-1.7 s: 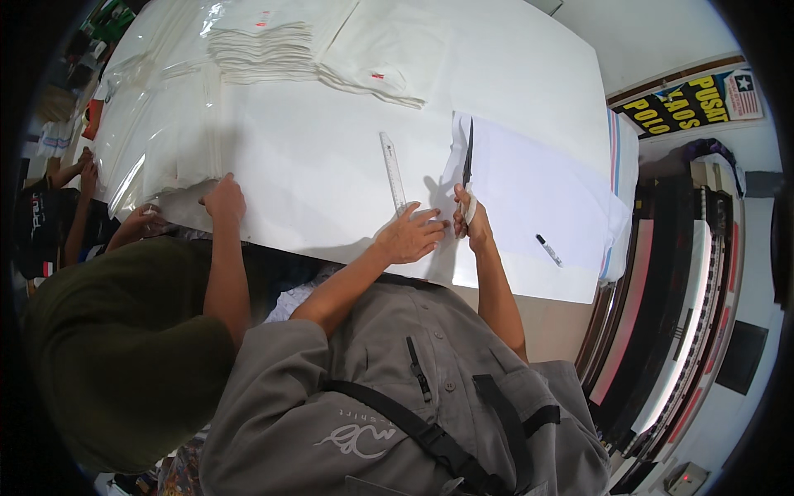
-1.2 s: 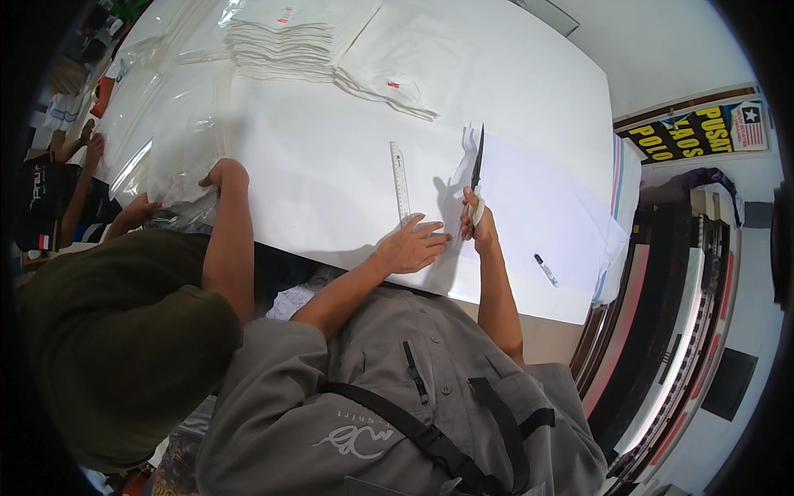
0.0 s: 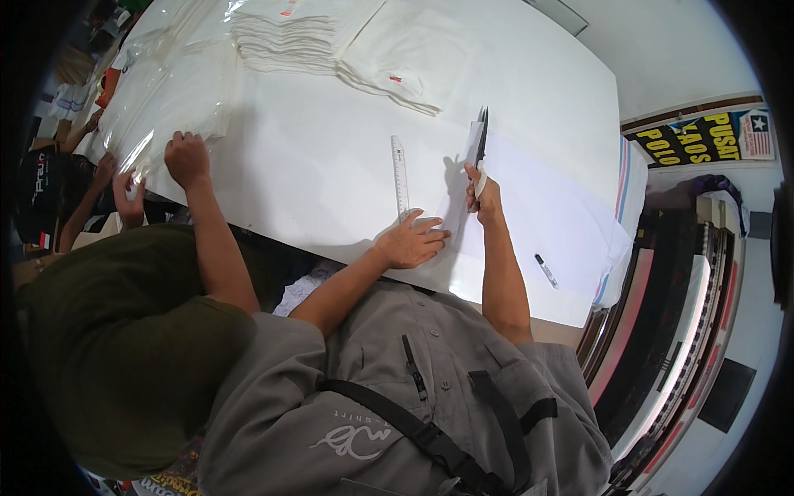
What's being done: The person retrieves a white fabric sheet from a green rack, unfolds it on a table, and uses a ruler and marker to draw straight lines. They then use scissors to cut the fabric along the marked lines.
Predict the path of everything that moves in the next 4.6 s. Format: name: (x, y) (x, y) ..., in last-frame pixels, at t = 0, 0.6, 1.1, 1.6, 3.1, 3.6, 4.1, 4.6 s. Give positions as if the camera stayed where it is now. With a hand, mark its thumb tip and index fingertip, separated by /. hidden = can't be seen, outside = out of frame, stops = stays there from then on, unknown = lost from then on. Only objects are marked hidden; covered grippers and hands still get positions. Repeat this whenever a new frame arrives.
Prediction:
large scissors with white handles: (480, 161) (492, 199) (524, 270) (522, 288) (443, 267) (431, 258) stops
clear plastic ruler: (401, 177) (401, 177) (401, 177) (401, 177) (390, 183) (433, 173) (453, 186) (456, 190)
narrow strip of white fabric: (465, 171) (465, 171) (463, 198) (443, 271) hidden hidden hidden hidden
left hand: (435, 253)/(441, 243) (432, 251)/(443, 235) (431, 241)/(430, 240) (450, 244)/(450, 219) (382, 209)/(370, 203) (431, 191)/(421, 184) (440, 212)/(424, 204) (428, 222)/(440, 200)
right hand: (467, 163)/(465, 180) (485, 209)/(476, 217) (516, 279)/(502, 280) (510, 296)/(502, 301) (462, 286)/(463, 270) (454, 274)/(450, 256) (493, 266)/(492, 257) (533, 264)/(538, 255)

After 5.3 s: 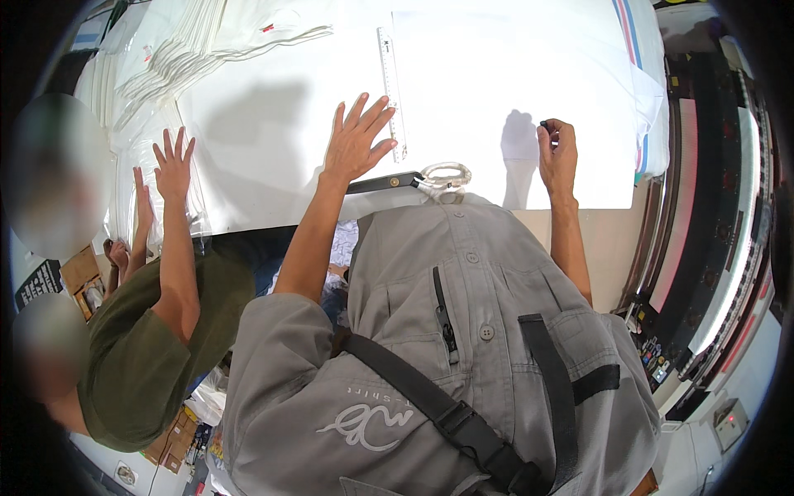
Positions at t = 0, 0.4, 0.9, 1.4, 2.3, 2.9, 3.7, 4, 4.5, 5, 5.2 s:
large scissors with white handles: (407, 181) (407, 181) (406, 179) (470, 168) outside stops
clear plastic ruler: (392, 94) (397, 100) (390, 100) (391, 98) (391, 103) (391, 103) (396, 104) (394, 115) (359, 125) (339, 128) (342, 134)
white marker pen: (551, 131) (530, 137) hidden hidden hidden (558, 120) (515, 179) (500, 178) (480, 181) (489, 174) (490, 171)
left hand: (396, 142)/(391, 110) (399, 148)/(394, 116) (400, 147)/(395, 113) (399, 146)/(390, 111) (384, 140)/(369, 110) (384, 134)/(368, 106) (398, 140)/(393, 110) (400, 150)/(391, 121) (368, 149)/(357, 127) (352, 128)/(334, 113) (340, 144)/(327, 127)
right hand: (542, 129)/(546, 125) (515, 134)/(519, 127) (436, 200)/(431, 165) (491, 191)/(497, 165) outside (548, 89)/(540, 93) (504, 170)/(503, 168) (486, 175)/(486, 169) (470, 180)/(469, 173) (478, 174)/(475, 170) (477, 169)/(476, 169)

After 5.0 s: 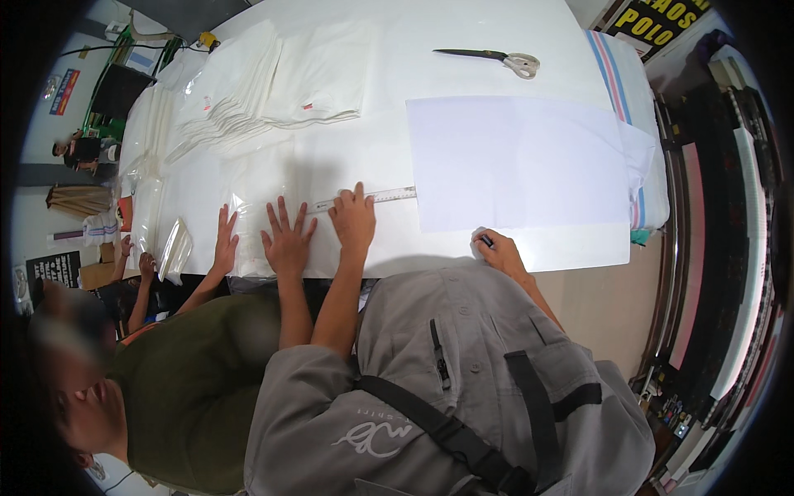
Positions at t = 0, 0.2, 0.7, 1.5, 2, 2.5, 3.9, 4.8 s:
clear plastic ruler: (361, 200) (363, 205) (360, 189) (381, 177) (398, 176) (403, 173) hidden hidden
white marker pen: (488, 242) (488, 239) (491, 236) (491, 231) (492, 231) (494, 231) (483, 217) (493, 235)
left hand: (372, 201)/(358, 187) (362, 214)/(351, 198) (358, 197)/(346, 193) (390, 197)/(373, 174) (403, 204)/(394, 174) (406, 203)/(399, 173) (403, 197)/(398, 166) (438, 212)/(445, 182)
right hand: (479, 243)/(477, 240) (478, 238)/(477, 239) (478, 236)/(476, 240) (479, 236)/(477, 239) (479, 234)/(476, 236) (481, 233)/(477, 236) (478, 220)/(474, 215) (481, 239)/(491, 237)

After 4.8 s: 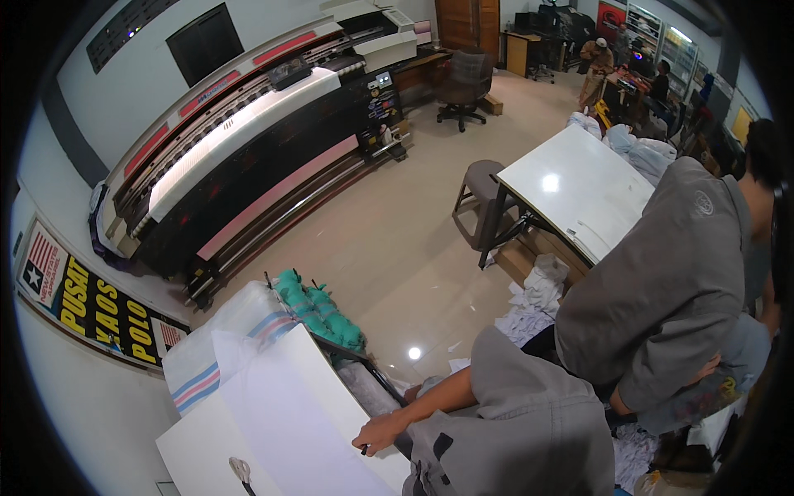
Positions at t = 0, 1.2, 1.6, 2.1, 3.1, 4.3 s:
white marker pen: (365, 449) (377, 442) (386, 456) (391, 459) (396, 464) (402, 470)
left hand: (383, 481)/(358, 489) outside stops
right hand: (373, 456)/(368, 448) (382, 453)/(378, 439) (391, 466)/(394, 458) (397, 466)/(395, 458) (403, 472)/(406, 463) (398, 477)/(406, 466)

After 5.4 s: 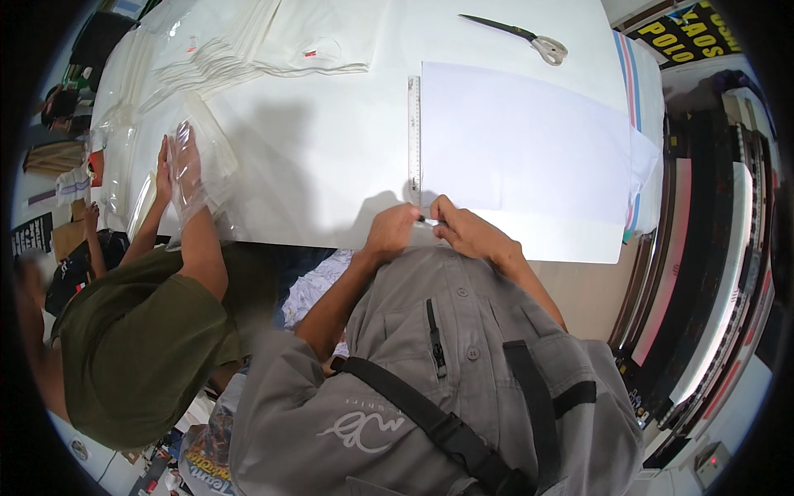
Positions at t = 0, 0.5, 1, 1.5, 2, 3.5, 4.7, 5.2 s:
white marker pen: (432, 222) (487, 212) (501, 196) (474, 132) (457, 128) (452, 131) stops
black marker cap: (421, 218) (363, 184) (365, 177) stops
left hand: (405, 207)/(404, 213) (368, 187)/(364, 174) (410, 154)/(406, 114) (415, 160)/(413, 118) stops
right hand: (442, 226)/(444, 215) (475, 213)/(479, 212) (488, 184)/(482, 166) (449, 132)/(449, 125) (434, 129)/(437, 127) stops

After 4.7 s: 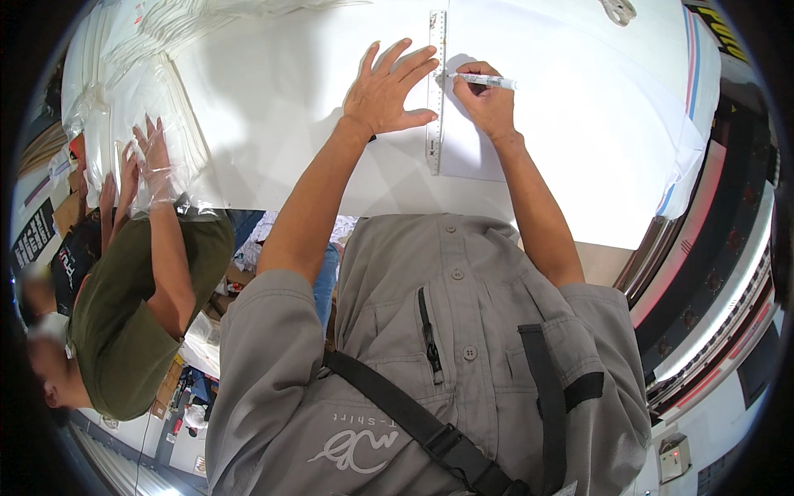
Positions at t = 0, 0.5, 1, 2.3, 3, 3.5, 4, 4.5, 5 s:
clear plastic ruler: hidden (436, 92) (435, 92) (430, 96) (439, 156) (499, 193) (501, 185) (495, 182) (501, 185)
white marker pen: (483, 81) (482, 80) (481, 79) (428, 179) (495, 214) (564, 215) (564, 207) (562, 202) (576, 213)
right hand: (457, 80)/(459, 76) (457, 80)/(459, 77) (457, 78)/(460, 75) (433, 178)/(415, 163) (484, 211)/(484, 196) (556, 216)/(558, 204) (556, 210)/(558, 196) (554, 206)/(553, 190) (567, 209)/(568, 196)

